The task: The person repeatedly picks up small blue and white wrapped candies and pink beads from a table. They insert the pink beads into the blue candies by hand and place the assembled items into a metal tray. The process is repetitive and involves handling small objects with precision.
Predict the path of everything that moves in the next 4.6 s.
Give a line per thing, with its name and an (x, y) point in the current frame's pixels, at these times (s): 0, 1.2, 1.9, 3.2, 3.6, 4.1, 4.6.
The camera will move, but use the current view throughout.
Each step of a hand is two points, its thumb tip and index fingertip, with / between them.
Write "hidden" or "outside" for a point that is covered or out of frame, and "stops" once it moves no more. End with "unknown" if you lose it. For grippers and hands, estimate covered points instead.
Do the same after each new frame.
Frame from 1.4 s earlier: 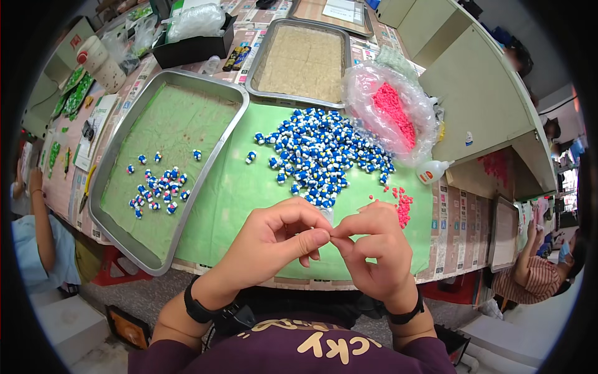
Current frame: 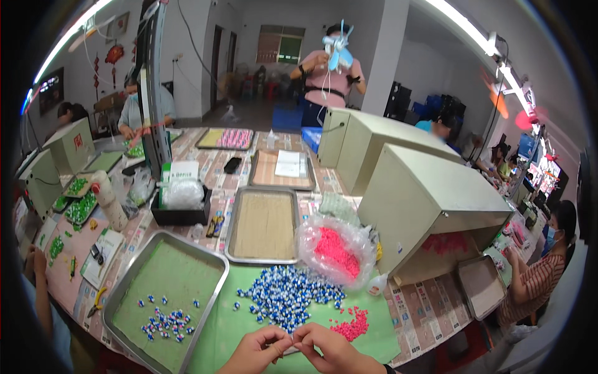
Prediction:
blue and white candy: hidden (257, 332) (285, 329) hidden hidden hidden hidden
left hand: (289, 340)/(291, 342) (258, 337)/(259, 324) (283, 338)/(279, 325) (241, 309)/(242, 296) (242, 315)/(242, 308) (293, 345)/(299, 343) (291, 349)/(296, 346)
right hand: (297, 347)/(304, 346) (312, 341)/(311, 340) (292, 333)/(309, 337) (338, 315)/(339, 313) (332, 321)/(334, 321) (302, 347)/(311, 347) (304, 349)/(312, 350)

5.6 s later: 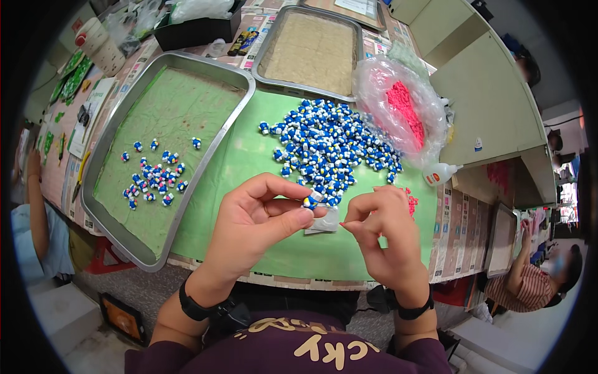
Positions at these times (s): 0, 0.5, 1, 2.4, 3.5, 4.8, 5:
blue and white candy: (312, 199) (336, 211) (185, 169) hidden hidden hidden hidden
blue and white candy: (285, 172) (285, 172) (285, 172) hidden (264, 196) (334, 206) (333, 222)
left hand: (306, 216)/(305, 192) (324, 228)/(322, 209) (182, 183)/(175, 175) (328, 239)/(344, 227) (264, 208)/(270, 182) (327, 225)/(326, 207) (326, 238)/(324, 227)
right hand: (351, 224)/(364, 235) (339, 218)/(364, 234) (392, 202)/(403, 204) (359, 247)/(376, 247) (351, 224)/(352, 227) (339, 217)/(361, 231) (335, 226)/(373, 225)

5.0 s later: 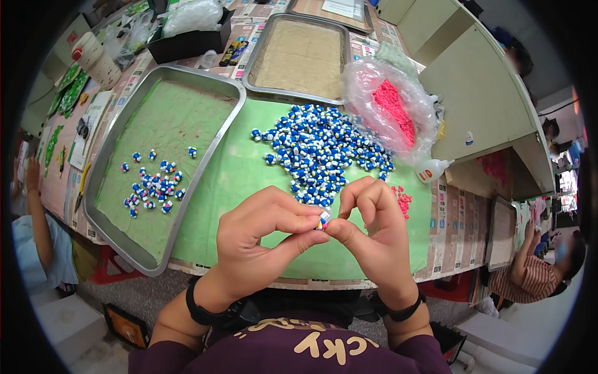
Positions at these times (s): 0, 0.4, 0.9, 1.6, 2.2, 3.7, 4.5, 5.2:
blue and white candy: (322, 221) (161, 180) hidden hidden hidden hidden hidden hidden
blue and white candy: (270, 159) (270, 159) hidden hidden (314, 231) hidden (277, 195) (314, 206)
small pink bead: hidden hidden hidden hidden (337, 234) (334, 216) (330, 222) (319, 213)
left hand: (317, 237)/(313, 226) (163, 188)/(157, 185) (268, 170)/(268, 158) (312, 227)/(323, 224) (327, 243)/(331, 234) (303, 219)/(311, 205) (274, 205)/(277, 182) (310, 222)/(307, 200)
right hand: (324, 224)/(362, 222) (386, 200)/(396, 201) (373, 205)/(375, 204) (360, 221)/(377, 227) (343, 238)/(371, 247) (344, 221)/(355, 226) (346, 224)/(344, 228) (325, 216)/(344, 228)

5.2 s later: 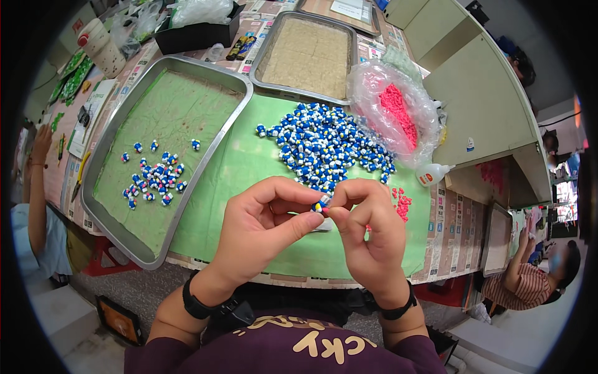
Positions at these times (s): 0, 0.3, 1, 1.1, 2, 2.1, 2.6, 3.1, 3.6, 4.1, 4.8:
blue and white candy: hidden hidden hidden hidden hidden hidden hidden (281, 191) (284, 191) (302, 194) (323, 202)
left hand: (315, 220)/(314, 197) (313, 222)/(317, 209) (235, 180)/(237, 164) (277, 191)/(284, 181) (338, 234)/(344, 229) (338, 231)/(344, 228) (327, 222)/(331, 213) (280, 203)/(290, 183) (279, 205)/(285, 181) (298, 207)/(298, 181) (314, 218)/(320, 201)
right hand: (331, 214)/(351, 227) (329, 216)/(351, 225) (392, 193)/(394, 189) (392, 193)/(393, 189) (353, 234)/(367, 244) (351, 234)/(367, 244) (343, 222)/(369, 228) (342, 216)/(352, 211) (341, 215)/(351, 211) (342, 217)/(361, 216) (327, 209)/(362, 215)

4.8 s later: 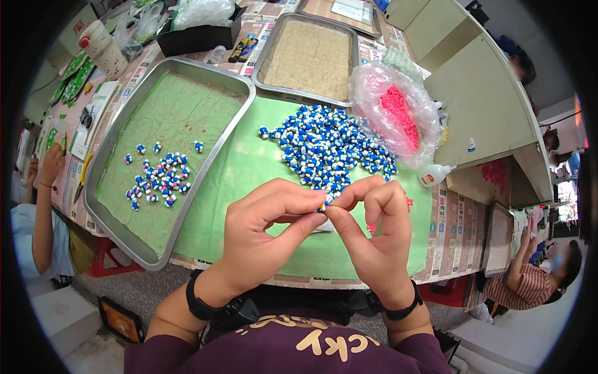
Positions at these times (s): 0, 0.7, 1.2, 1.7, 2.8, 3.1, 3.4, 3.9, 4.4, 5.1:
blue and white candy: hidden (298, 198) (292, 195) (284, 192) (270, 192) (266, 192) (261, 188) (294, 185) (323, 194) (194, 168)
small pink bead: hidden hidden hidden hidden (340, 218) (334, 219) (333, 218) (338, 221) (330, 202) hidden
left hand: (316, 218)/(322, 201) (163, 173)/(160, 159) (299, 207)/(308, 194) (284, 198)/(298, 190) (291, 206)/(309, 187) (267, 203)/(276, 182) (260, 198)/(268, 176) (288, 198)/(291, 171) (319, 212)/(318, 188) (195, 176)/(193, 168)
right hand: (329, 210)/(363, 215) (385, 199)/(391, 198) (383, 198)/(386, 196) (372, 202)/(377, 200) (353, 221)/(361, 225) (351, 220)/(352, 221) (349, 220)/(350, 221) (347, 221)/(366, 230) (334, 205)/(361, 220) (414, 182)/(425, 186)

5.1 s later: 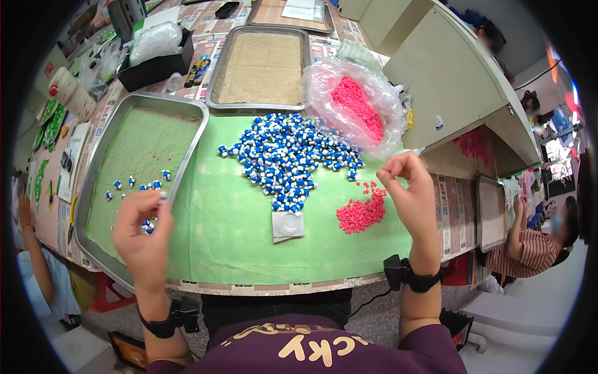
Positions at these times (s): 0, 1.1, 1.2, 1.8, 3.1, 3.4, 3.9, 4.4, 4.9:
blue and white candy: hidden (224, 209) (224, 209) (242, 222) hidden hidden (237, 211) (247, 210) (272, 211)
small pink bead: hidden hidden hidden (316, 228) hidden (293, 238) (300, 222) (301, 225) (282, 219)
left hand: (164, 204)/(160, 197) (206, 181)/(208, 172) (203, 183)/(204, 174) (254, 228)/(256, 219) (281, 258)/(290, 248) (278, 242)/(286, 233) (242, 219)/(246, 201) (250, 222)/(251, 198) (268, 228)/(263, 205)
right hand: (381, 172)/(392, 175) (343, 203)/(350, 204) (340, 205)/(348, 206) (323, 230)/(337, 233) (304, 254)/(325, 246) (304, 238)/(315, 239) (317, 219)/(314, 220) (317, 222)/(315, 222) (290, 221)/(314, 224)

